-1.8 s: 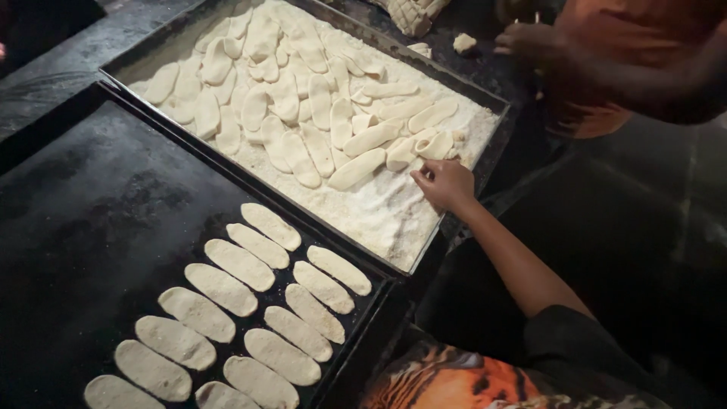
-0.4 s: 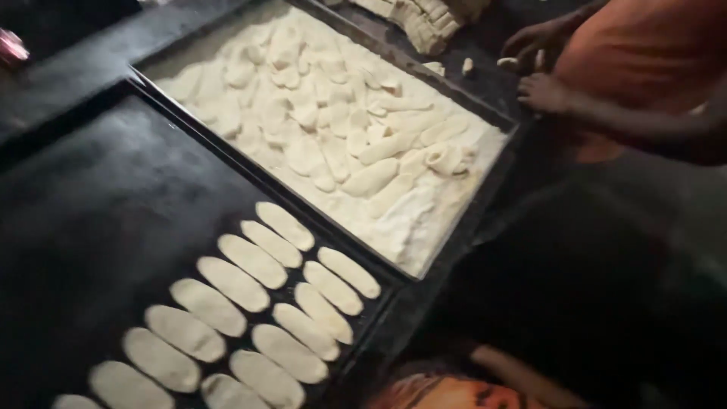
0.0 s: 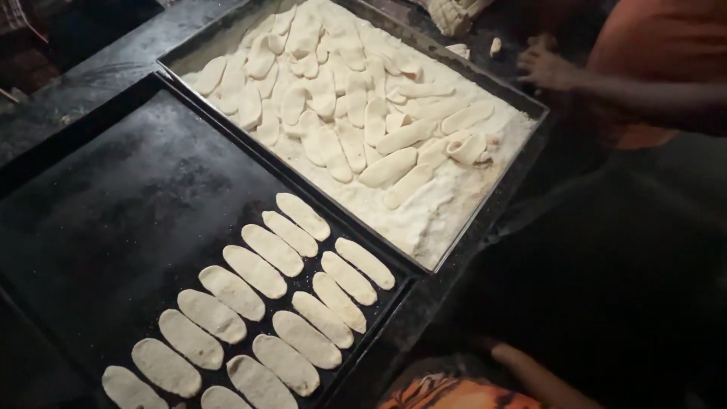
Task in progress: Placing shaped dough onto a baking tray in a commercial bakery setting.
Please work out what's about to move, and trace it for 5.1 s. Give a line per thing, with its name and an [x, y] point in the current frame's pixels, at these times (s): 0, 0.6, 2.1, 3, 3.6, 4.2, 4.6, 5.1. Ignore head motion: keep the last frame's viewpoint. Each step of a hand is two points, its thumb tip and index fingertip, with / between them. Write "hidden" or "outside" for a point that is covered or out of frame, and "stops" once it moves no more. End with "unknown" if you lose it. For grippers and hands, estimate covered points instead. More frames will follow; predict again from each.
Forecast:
flat oval dough piece: hidden hidden hidden hidden [430, 196] [440, 184] stops
right hand: [458, 339]/[453, 340] [499, 272]/[497, 271] [498, 133]/[498, 126] [505, 130]/[501, 128] [487, 132]/[487, 118] [488, 141]/[492, 135] [497, 153]/[493, 145] [497, 127]/[494, 123]

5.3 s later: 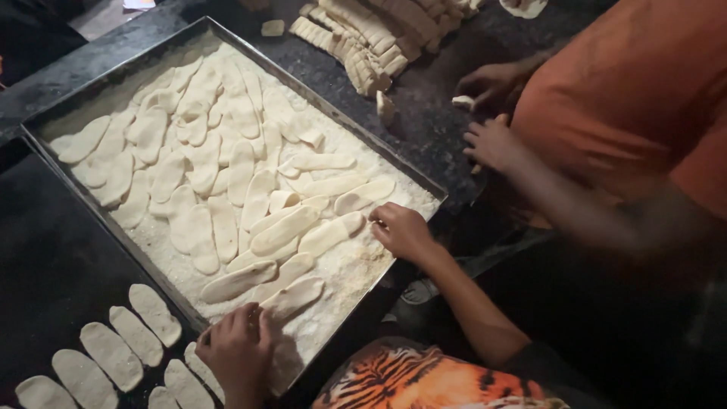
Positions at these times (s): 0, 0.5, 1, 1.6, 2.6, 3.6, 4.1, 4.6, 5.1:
flat oval dough piece: [331, 233] [331, 233] [331, 233] [331, 233] [93, 269] [14, 309] stops
flat oval dough piece: [292, 298] [292, 298] [292, 298] [282, 305] hidden outside stops
flat oval dough piece: hidden hidden hidden hidden hidden [191, 288] [226, 309] [208, 323] outside
flat oval dough piece: [239, 281] [239, 281] [239, 281] [239, 281] [239, 281] [239, 281] [157, 328] [141, 377] [29, 373]
left hand: [266, 313]/[254, 306] [266, 315]/[251, 304] [264, 312]/[249, 317] [261, 321]/[250, 322] unknown
right hand: [373, 228]/[373, 221] [373, 227]/[374, 221] [373, 227]/[376, 224] [363, 228]/[370, 221] [78, 250]/[64, 246] [228, 258]/[227, 246] [258, 297]/[263, 292] [242, 313]/[247, 305] outside

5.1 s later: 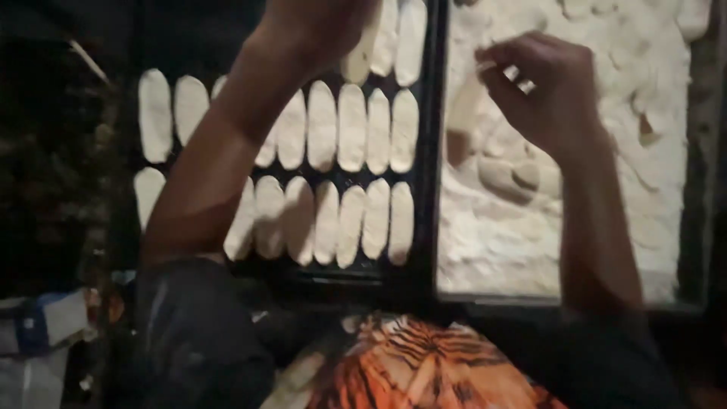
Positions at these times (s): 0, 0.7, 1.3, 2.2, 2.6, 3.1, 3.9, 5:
flat oval dough piece: [463, 114] [342, 14] [351, 27] stops
flat oval dough piece: [416, 120] outside [324, 22] stops
flat oval dough piece: hidden hidden hidden [612, 295] [558, 253] [459, 147] [296, 18] [296, 18]
flat oval dough piece: hidden hidden hidden hidden [539, 188] [365, 99] [268, 17] [268, 17]
right hand: [485, 72]/[482, 61] [340, 60]/[340, 55] [554, 155]/[558, 148] [645, 278]/[659, 277] [597, 260]/[599, 248] [467, 116]/[467, 107] [332, 109]/[323, 95] [528, 208]/[532, 205]

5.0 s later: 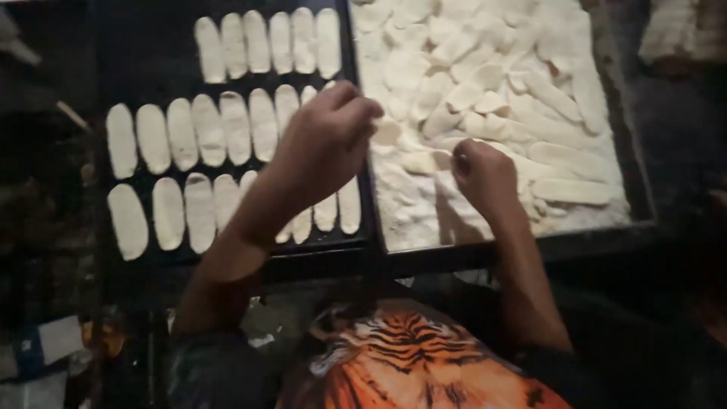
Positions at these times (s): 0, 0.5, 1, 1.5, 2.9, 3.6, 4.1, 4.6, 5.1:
flat oval dough piece: [429, 161] [311, 106] [181, 40] [189, 50] stops
flat oval dough piece: [384, 133] [131, 20] [151, 43] [162, 53] stops
left hand: [377, 128]/[376, 114] [119, 3]/[112, 1] [165, 80]/[166, 79] [189, 101]/[171, 74] [129, 68]/[132, 65] [149, 100]/[154, 90] [391, 272]/[374, 234] [356, 265]/[339, 239] [284, 346]/[262, 347]
right hand: [454, 162]/[456, 157] [292, 73]/[285, 61] [177, 79]/[179, 76] [276, 132]/[268, 127] [533, 194]/[543, 196] [544, 190]/[552, 195] [529, 182]/[534, 194] [531, 212]/[533, 222] [516, 187]/[526, 195]

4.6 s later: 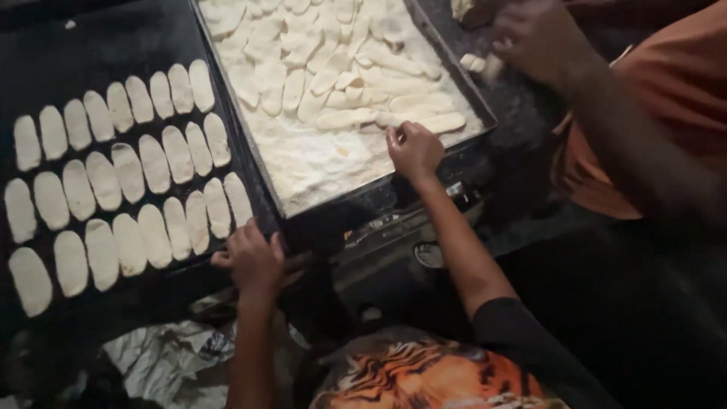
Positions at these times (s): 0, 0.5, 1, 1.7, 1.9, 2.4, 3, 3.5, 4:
left hand: [279, 239]/[253, 221] [237, 334]/[217, 344] outside outside [226, 365]/[190, 394] outside outside outside outside/[98, 399]
right hand: [389, 129]/[399, 137] [378, 121]/[390, 125] [237, 130]/[236, 119] [268, 272]/[268, 263] [286, 334]/[283, 323] [216, 227]/[241, 207] [303, 268]/[321, 262] [362, 264]/[375, 264] [324, 289]/[320, 280]

